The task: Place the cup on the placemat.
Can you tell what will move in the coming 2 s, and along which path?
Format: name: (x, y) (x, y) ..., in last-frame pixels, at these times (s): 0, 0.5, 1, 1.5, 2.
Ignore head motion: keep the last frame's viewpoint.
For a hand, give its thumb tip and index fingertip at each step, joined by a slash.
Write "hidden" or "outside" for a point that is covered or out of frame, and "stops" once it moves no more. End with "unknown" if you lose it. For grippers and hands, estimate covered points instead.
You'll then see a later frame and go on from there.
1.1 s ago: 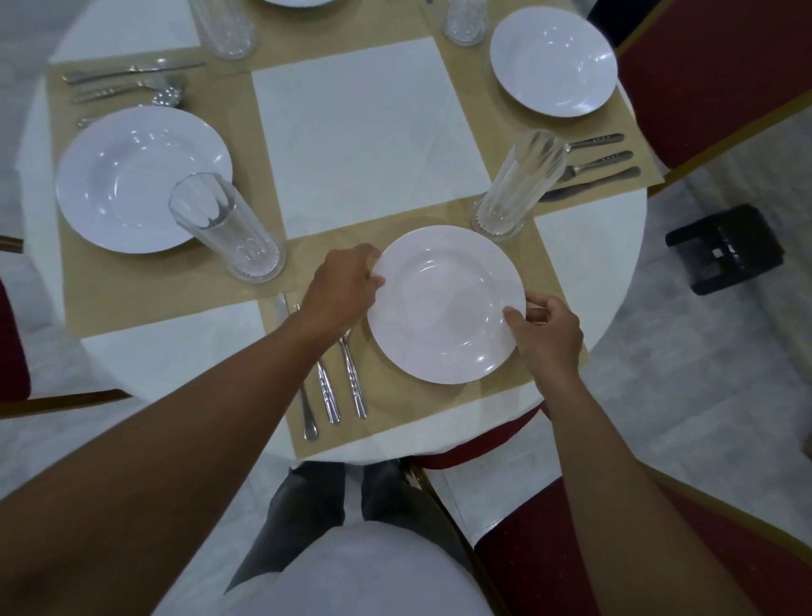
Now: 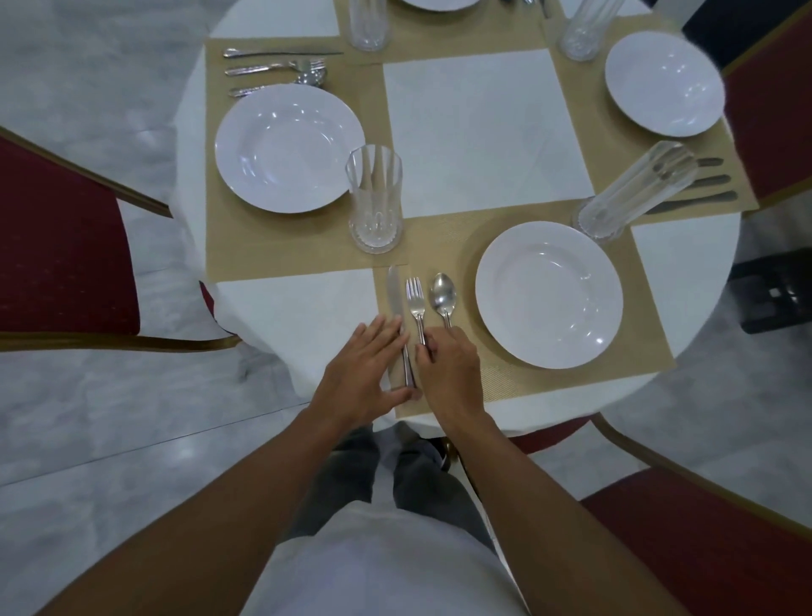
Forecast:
left hand: (419, 387)/(404, 327) (413, 374)/(397, 319) (408, 369)/(391, 315) (400, 364)/(390, 316) (399, 364)/(390, 318)
right hand: (424, 341)/(423, 337) (450, 338)/(450, 340) (455, 339)/(454, 339) (424, 343)/(427, 331) (423, 344)/(425, 333)

